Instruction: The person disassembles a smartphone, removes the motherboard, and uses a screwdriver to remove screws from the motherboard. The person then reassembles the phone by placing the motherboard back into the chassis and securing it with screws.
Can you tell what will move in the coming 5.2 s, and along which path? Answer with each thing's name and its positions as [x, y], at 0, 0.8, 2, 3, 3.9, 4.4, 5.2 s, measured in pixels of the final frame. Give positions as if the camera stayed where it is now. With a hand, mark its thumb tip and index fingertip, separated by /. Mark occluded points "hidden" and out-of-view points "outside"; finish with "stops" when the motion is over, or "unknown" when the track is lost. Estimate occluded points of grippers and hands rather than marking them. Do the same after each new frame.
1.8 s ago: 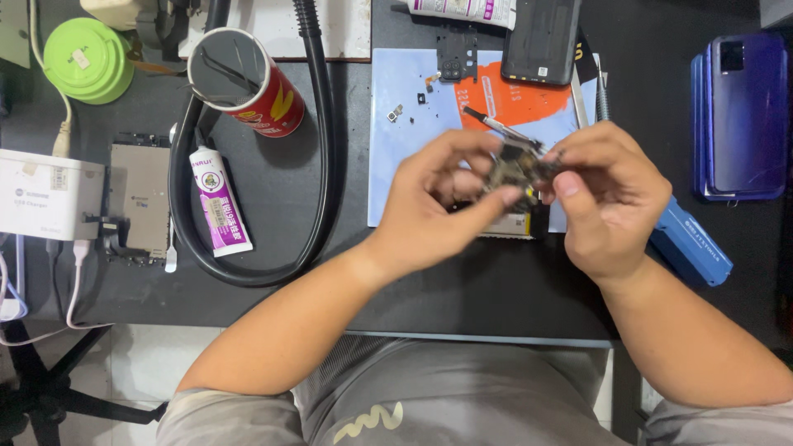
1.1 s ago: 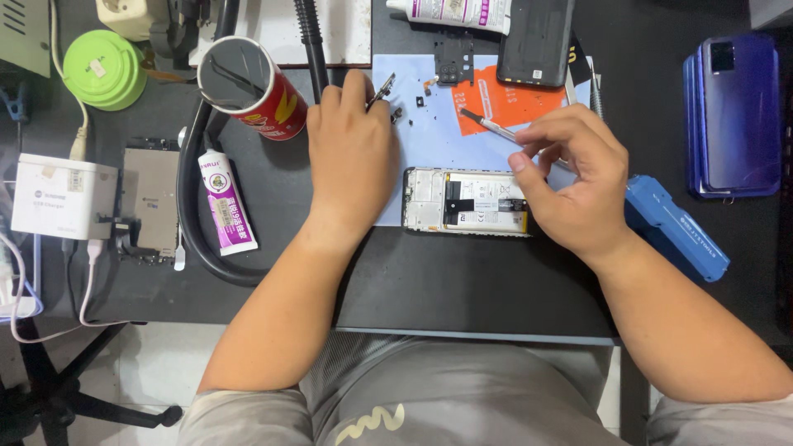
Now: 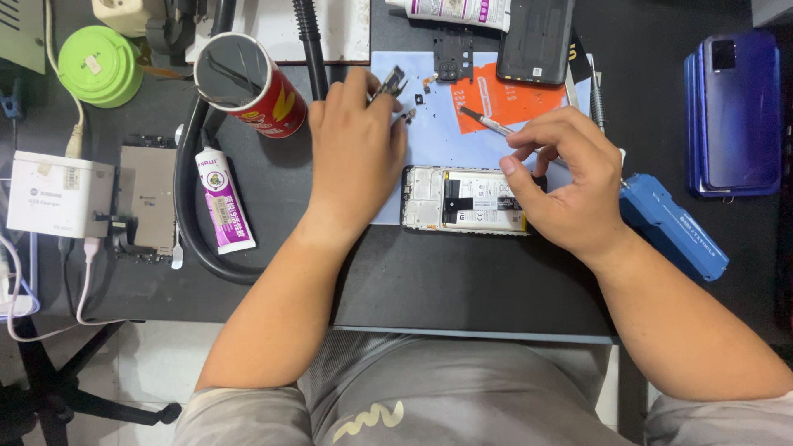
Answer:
phone motherboard: [390, 85] [482, 161] [418, 98] [343, 65] [361, 82] [458, 115] [480, 141]
tiny camera with orange flex cable: [428, 83] [428, 83] [428, 83] [428, 83] [477, 113] [510, 133] [502, 142]
left hand: [400, 123]/[397, 111] [491, 201]/[494, 181] [435, 122]/[416, 82] [349, 66]/[329, 60] [365, 82]/[340, 68] [443, 135]/[430, 101] [468, 154]/[472, 125]
right hand: [506, 156]/[515, 140] [515, 169]/[536, 143] [505, 160]/[518, 145] [495, 155]/[503, 135] [414, 103]/[424, 88] [518, 139]/[524, 130] [497, 154]/[511, 144]

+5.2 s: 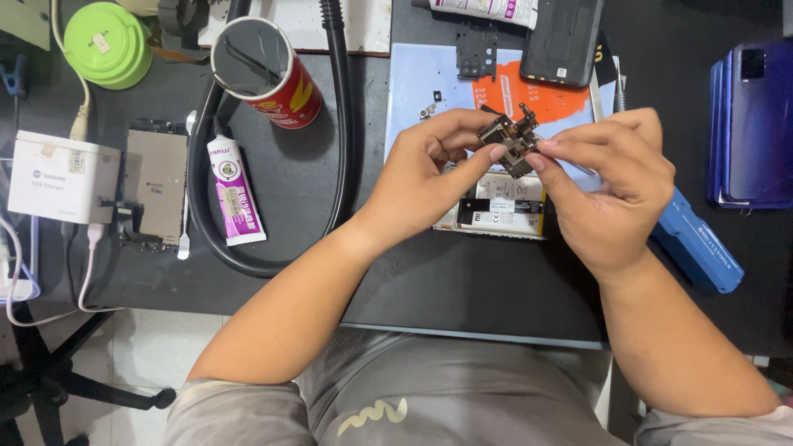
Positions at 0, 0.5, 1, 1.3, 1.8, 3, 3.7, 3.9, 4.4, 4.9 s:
phone motherboard: [512, 141] [526, 152] [519, 157] [522, 162] [524, 165] [532, 130] [536, 102] [532, 101] [440, 61] [414, 54]
left hand: [497, 154]/[503, 125] [509, 164]/[523, 133] [504, 156]/[517, 142] [511, 169]/[516, 160] [513, 177]/[514, 164] [522, 149]/[526, 127] [505, 121]/[515, 91] [502, 121]/[509, 93] [435, 63]/[441, 51] [408, 53]/[410, 45]
right hand: [528, 156]/[546, 147] [519, 156]/[540, 144] [530, 155]/[567, 126] [525, 161]/[541, 126] [520, 162]/[520, 148] [529, 135]/[539, 123] [556, 115]/[572, 74] [551, 117]/[570, 75] [543, 114]/[552, 94] [459, 141]/[448, 118]

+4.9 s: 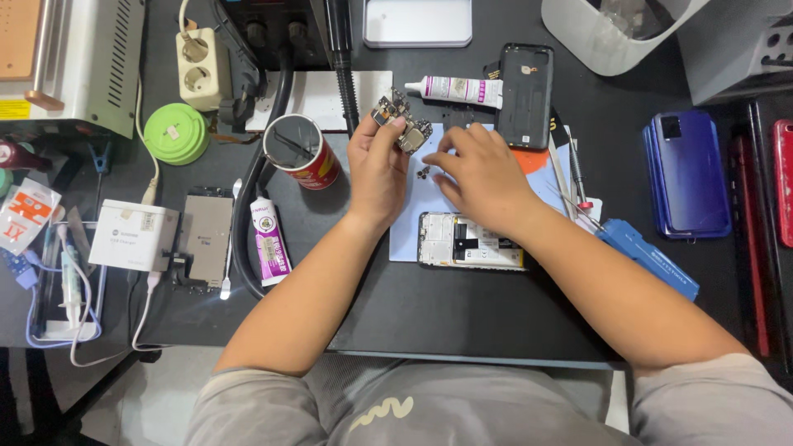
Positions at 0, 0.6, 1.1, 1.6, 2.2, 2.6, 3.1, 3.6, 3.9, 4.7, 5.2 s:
phone motherboard: [403, 121] [411, 126] [420, 126] [421, 127] [424, 125] [433, 126] [427, 127] [445, 126] [456, 135] [461, 149] [466, 170]
small silver camera module: [423, 172] [436, 164] hidden hidden hidden hidden hidden [487, 143] [490, 143] hidden hidden
left hand: [398, 121]/[400, 116] [409, 125]/[411, 116] [420, 123]/[419, 109] [421, 125]/[418, 110] [422, 129]/[404, 100] [437, 145]/[440, 122] [429, 131]/[434, 114] [444, 134]/[438, 92] [453, 144]/[453, 104] [466, 161]/[463, 133] [458, 177]/[459, 169]
right hand: [438, 180]/[429, 164] [441, 179]/[437, 166] [455, 190]/[454, 180] [453, 184]/[445, 175] [450, 182]/[444, 176] [465, 166]/[454, 159] [456, 180]/[453, 168] [488, 147]/[492, 140] [492, 144]/[494, 133] [498, 151]/[495, 142] [497, 165]/[498, 160]

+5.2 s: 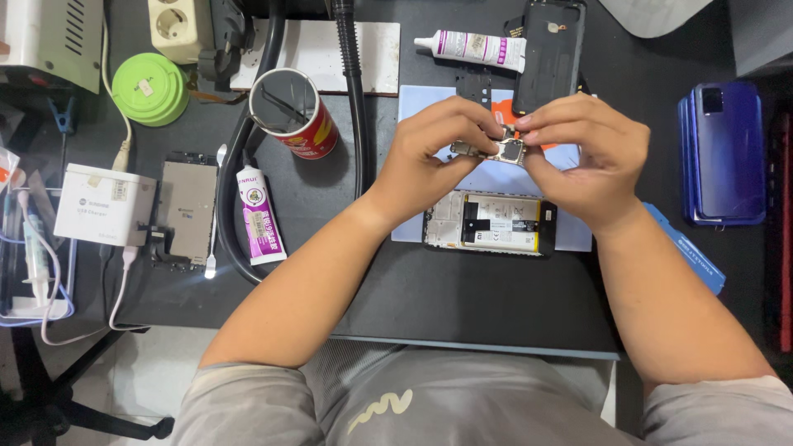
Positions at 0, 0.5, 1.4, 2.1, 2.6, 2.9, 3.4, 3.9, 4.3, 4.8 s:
phone motherboard: [493, 149] [496, 155] [500, 162] [507, 172] [510, 175] [511, 170] [514, 172] [501, 144] [486, 148] [489, 135]
left hand: [483, 156]/[487, 147] [485, 163]/[487, 158] [485, 168]/[489, 163] [490, 175]/[492, 173] [488, 175]/[492, 176] [490, 176]/[494, 175] [493, 178]/[498, 174] [479, 155]/[508, 119] [499, 143]/[498, 141] [499, 141]/[499, 128]
right hand: [529, 143]/[534, 138] [522, 143]/[533, 137] [522, 155]/[543, 135] [516, 163]/[561, 157] [512, 162]/[552, 158] [526, 159]/[535, 165] [514, 159]/[545, 175] [528, 145]/[547, 164] [523, 147]/[534, 159] [511, 140]/[533, 121]

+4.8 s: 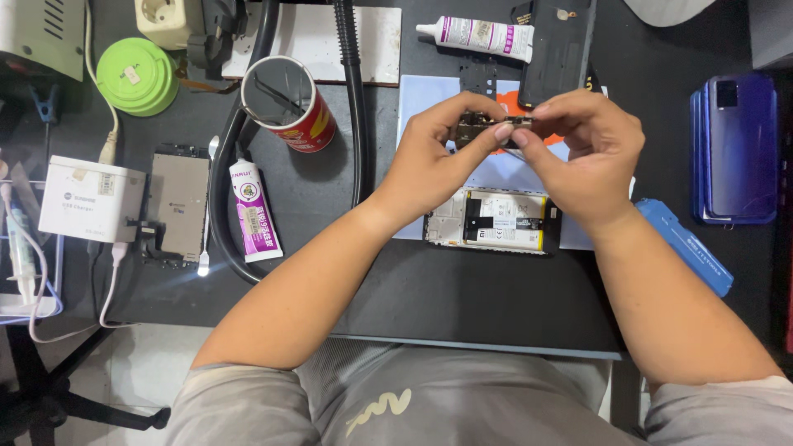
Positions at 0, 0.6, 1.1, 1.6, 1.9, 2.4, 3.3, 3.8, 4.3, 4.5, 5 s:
phone motherboard: [494, 128] [505, 129] [503, 131] [503, 132] [502, 133] [508, 138] [520, 122] [501, 114] [512, 106] [512, 115] [501, 130]
left hand: [505, 134]/[506, 121] [509, 139]/[512, 120] [508, 138]/[507, 118] [508, 138]/[508, 119] [510, 140]/[510, 122] [509, 144]/[511, 128] [497, 139]/[507, 120] [487, 140]/[507, 120] [500, 137]/[498, 95] [508, 150]/[505, 108] [493, 123]/[494, 114]
right hand: [518, 133]/[541, 113] [526, 127]/[546, 104] [529, 129]/[551, 111] [528, 132]/[566, 97] [528, 133]/[569, 98] [526, 134]/[534, 122] [521, 138]/[549, 90] [511, 143]/[530, 83] [533, 125]/[550, 88] [533, 121]/[542, 100] [521, 132]/[529, 93]

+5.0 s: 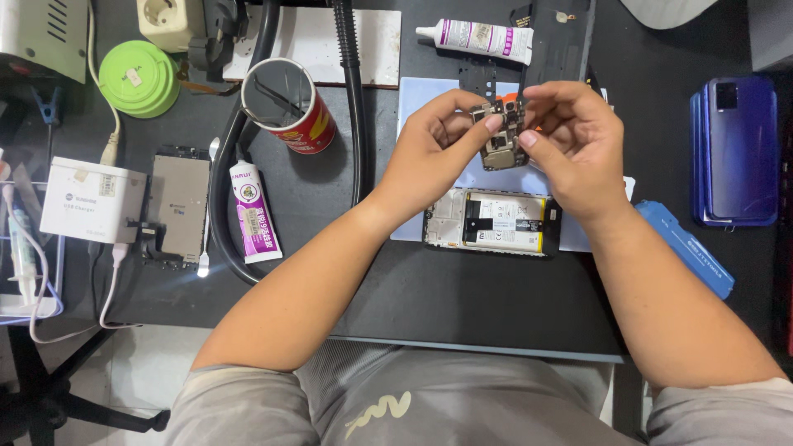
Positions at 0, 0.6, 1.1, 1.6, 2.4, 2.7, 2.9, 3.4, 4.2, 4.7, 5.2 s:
phone motherboard: [502, 133] [508, 133] [509, 134] [479, 87] [484, 92] [492, 90] [501, 108] [512, 103] [538, 89] [541, 90] [576, 71]
left hand: [494, 125]/[495, 117] [494, 125]/[496, 119] [496, 129]/[495, 122] [456, 86]/[457, 82] [463, 93]/[462, 85] [469, 103]/[462, 96] [481, 116]/[473, 108] [495, 120]/[486, 101] [444, 131]/[439, 121] [430, 119]/[434, 79] [498, 260]/[508, 184]
right hand: [522, 135]/[529, 96] [532, 125]/[534, 110] [533, 120]/[525, 109] [555, 103]/[542, 101] [594, 98]/[579, 122] [511, 143]/[542, 109] [493, 132]/[514, 94] [509, 134]/[523, 112] [543, 121]/[555, 105] [545, 120]/[559, 103] [567, 97]/[584, 86]

